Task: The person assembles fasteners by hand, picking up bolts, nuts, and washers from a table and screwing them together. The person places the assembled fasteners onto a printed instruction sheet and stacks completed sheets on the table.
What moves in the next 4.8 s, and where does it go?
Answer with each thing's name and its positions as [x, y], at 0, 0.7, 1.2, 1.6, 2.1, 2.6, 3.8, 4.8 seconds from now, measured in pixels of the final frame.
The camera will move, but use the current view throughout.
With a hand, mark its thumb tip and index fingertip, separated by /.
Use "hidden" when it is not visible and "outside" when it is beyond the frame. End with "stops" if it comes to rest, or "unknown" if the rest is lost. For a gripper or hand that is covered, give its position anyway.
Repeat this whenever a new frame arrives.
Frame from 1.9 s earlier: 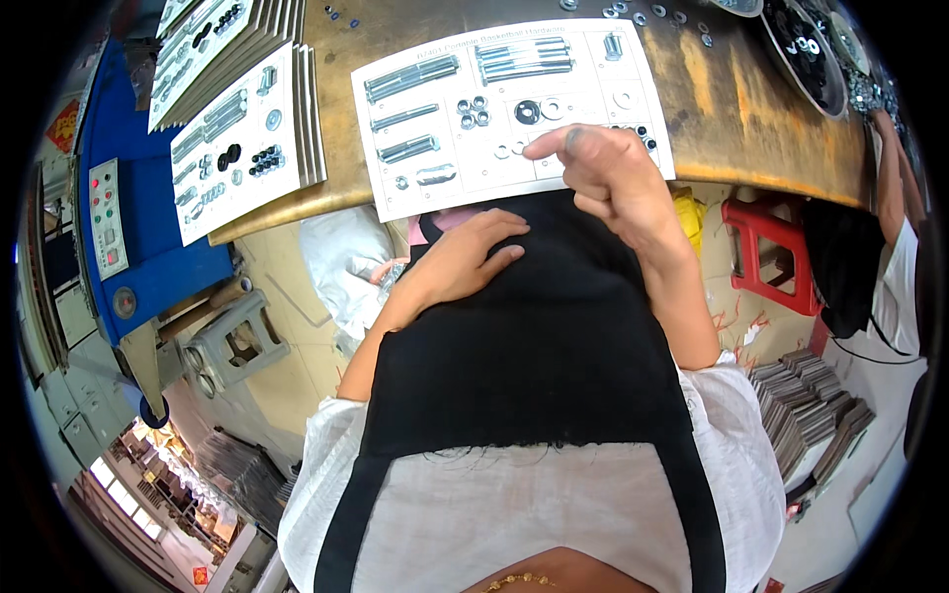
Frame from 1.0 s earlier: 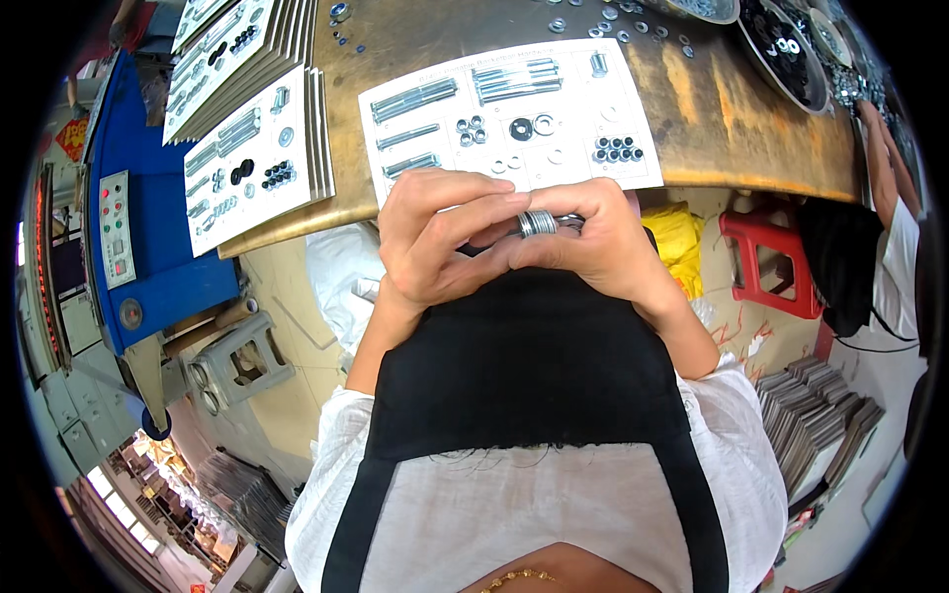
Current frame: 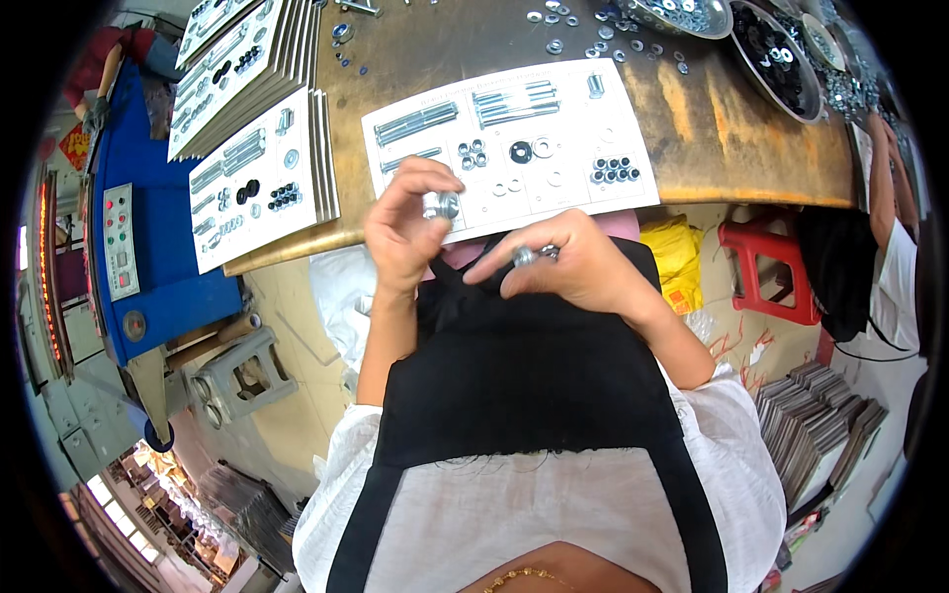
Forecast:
printed hardware sheet with fasteners: [512, 144] [512, 144] [512, 144] [512, 144] [512, 144] [512, 144] [497, 151] [279, 170]
small bunch of silver washers: [531, 255] [515, 268] [510, 264] [539, 210] [541, 210] [617, 166] hidden hidden
left hand: [472, 225]/[467, 194] [479, 209]/[475, 191] [500, 263]/[496, 239] [521, 223]/[526, 197] [538, 217]/[540, 192] [460, 203]/[461, 186] [395, 232]/[386, 198] [207, 242]/[204, 217]
right hand: [494, 293]/[480, 276] [482, 306]/[475, 282] [491, 273]/[480, 262] [546, 157]/[490, 155] [550, 158]/[504, 173] [610, 126]/[616, 142] [633, 103]/[625, 111] [364, 95]/[363, 100]

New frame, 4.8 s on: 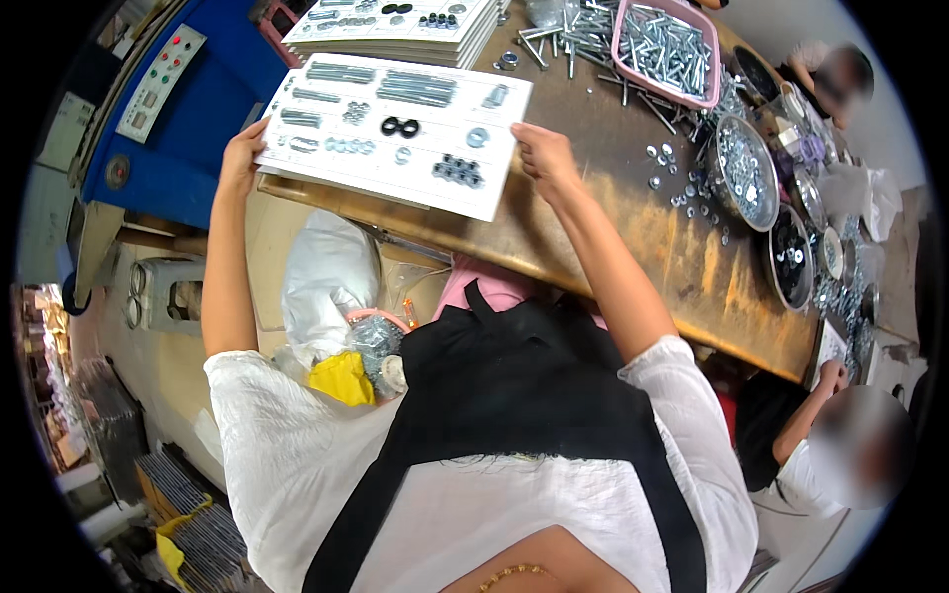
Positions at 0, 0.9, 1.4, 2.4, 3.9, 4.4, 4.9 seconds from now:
printed hardware sheet with fasteners: [393, 130] [346, 119] [355, 115] stops
small bunch of silver washers: hidden hidden [592, 263] hidden [618, 225] stops
left hand: [268, 142]/[277, 118] [223, 150]/[225, 131] [505, 268]/[518, 272] [645, 182]/[640, 170] [622, 205]/[624, 200] [628, 187]/[624, 181] [609, 232]/[614, 212]
right hand: [514, 128]/[506, 130] [459, 130]/[447, 135] [593, 236]/[573, 209] [677, 193]/[683, 186] [647, 231]/[644, 226] [645, 230]/[643, 225] [625, 230]/[629, 221]

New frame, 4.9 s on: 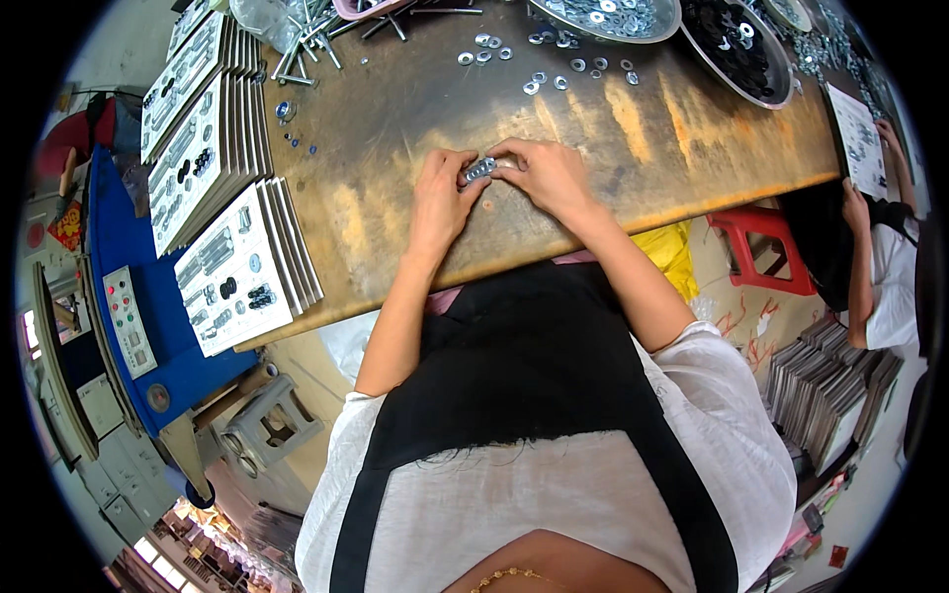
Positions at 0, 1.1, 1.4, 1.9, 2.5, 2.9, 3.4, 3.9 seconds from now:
printed hardware sheet with fasteners: [859, 142] [859, 142] [859, 142] [773, 171] [762, 158] [714, 169] [590, 203] [497, 220]
small bunch of silver washers: [477, 170] [478, 171] [424, 102] [418, 93] stops
left hand: [484, 181]/[473, 157] [485, 177]/[477, 161] [432, 108]/[423, 95] [377, 145]/[375, 129] [420, 195]/[433, 179] [576, 270]/[582, 270] [498, 277]/[507, 274] [398, 293]/[411, 305]
right hand: [498, 166]/[496, 152] [500, 161]/[502, 155] [504, 150]/[506, 148] [818, 242]/[815, 234] [785, 197]/[772, 198] [733, 209]/[718, 218] [598, 244]/[591, 268] [489, 308]/[493, 327]

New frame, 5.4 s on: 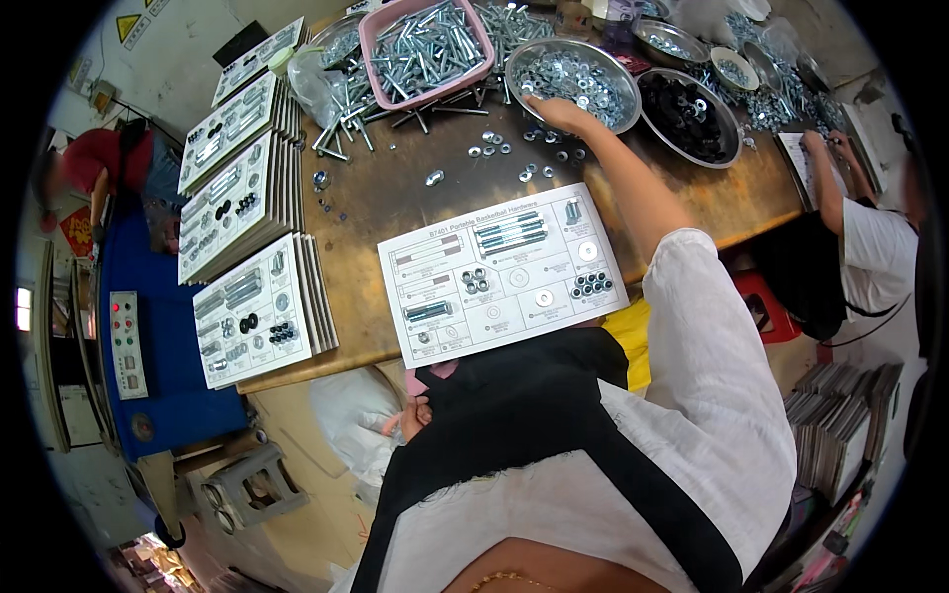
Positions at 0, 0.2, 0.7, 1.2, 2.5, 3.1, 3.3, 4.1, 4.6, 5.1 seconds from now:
handful of silver washers: hidden [571, 110] [611, 97] [625, 140] [439, 291] [451, 309] [452, 307] [494, 370] [491, 328] [481, 340]
left hand: [410, 397]/[416, 400] [405, 395]/[420, 399] [407, 386]/[421, 391] [417, 384]/[429, 393] [446, 329]/[435, 308] [450, 325]/[449, 295] [452, 329]/[449, 301] [475, 398]/[489, 369] [474, 351]/[470, 325] [463, 349]/[447, 337]
right hand: [522, 96]/[541, 108] [566, 79]/[563, 94] [613, 80]/[615, 79] [621, 114]/[622, 114] [429, 260]/[402, 266] [438, 262]/[401, 269] [435, 266]/[405, 269] [495, 396]/[489, 382] [482, 354]/[473, 337] [468, 360]/[458, 338]

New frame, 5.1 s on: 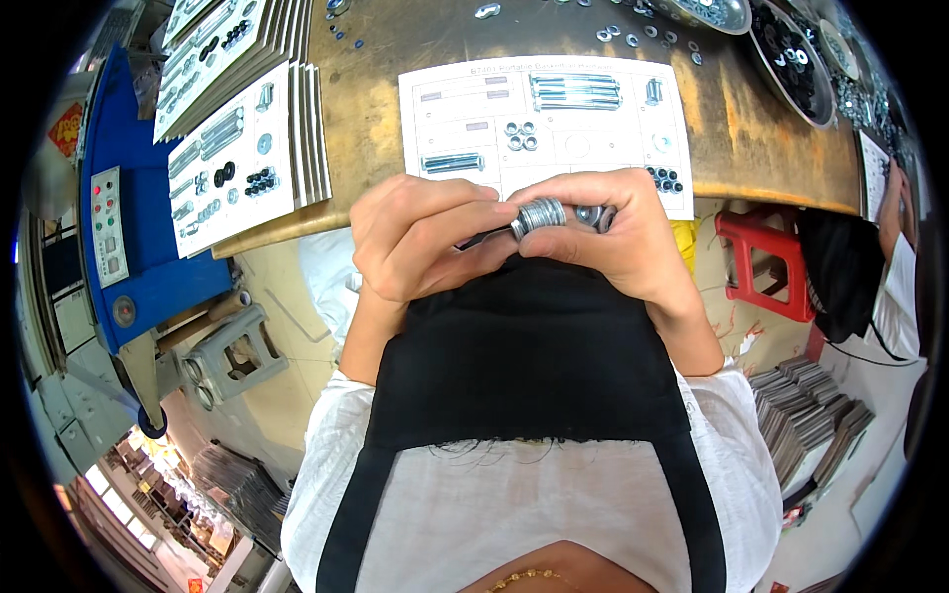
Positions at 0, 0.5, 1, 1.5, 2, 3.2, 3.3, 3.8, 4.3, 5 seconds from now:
handful of silver washers: [549, 216] [552, 216] [527, 287] [567, 232] [542, 229] [538, 271] [537, 271] [557, 228] [541, 234] [528, 281]
left hand: [515, 223]/[503, 203] [520, 226]/[516, 189] [550, 187]/[557, 170] [523, 199]/[521, 178] [518, 235]/[506, 214] [536, 190]/[537, 171] [537, 191]/[537, 169] [520, 241]/[520, 210] [519, 243]/[518, 214] [518, 191]/[523, 171]
right hand: [522, 241]/[511, 206] [525, 240]/[514, 212] [512, 323]/[497, 303] [537, 267]/[524, 236] [512, 257]/[496, 221] [514, 315]/[500, 297] [515, 311]/[501, 294] [520, 259]/[510, 226] [507, 261]/[496, 228] [498, 319]/[489, 313]

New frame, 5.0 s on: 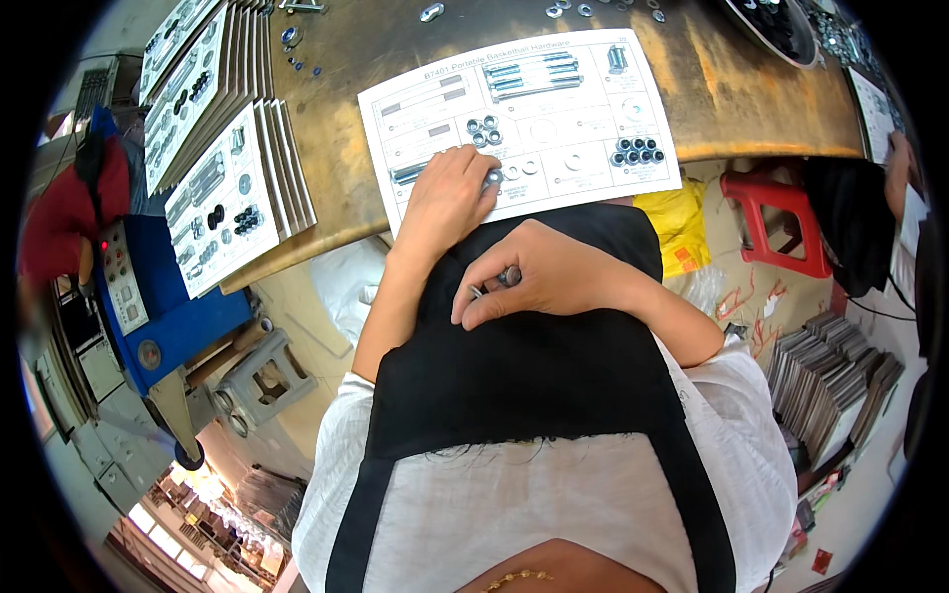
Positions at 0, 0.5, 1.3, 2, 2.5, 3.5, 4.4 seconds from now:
handful of silver washers: [497, 282] [533, 194] [524, 137] [501, 176] [505, 274] [489, 233] [491, 275]
left hand: [491, 188]/[493, 167] [449, 167]/[443, 153] [542, 181]/[527, 151] [504, 190]/[494, 157] [484, 295]/[501, 266] [464, 245]/[464, 211] [476, 201]/[469, 178]
right hand: [468, 325]/[463, 319] [514, 152]/[469, 162] [540, 107]/[495, 87] [499, 141]/[460, 138] [496, 309]/[494, 295] [472, 263]/[462, 235] [480, 310]/[470, 293]

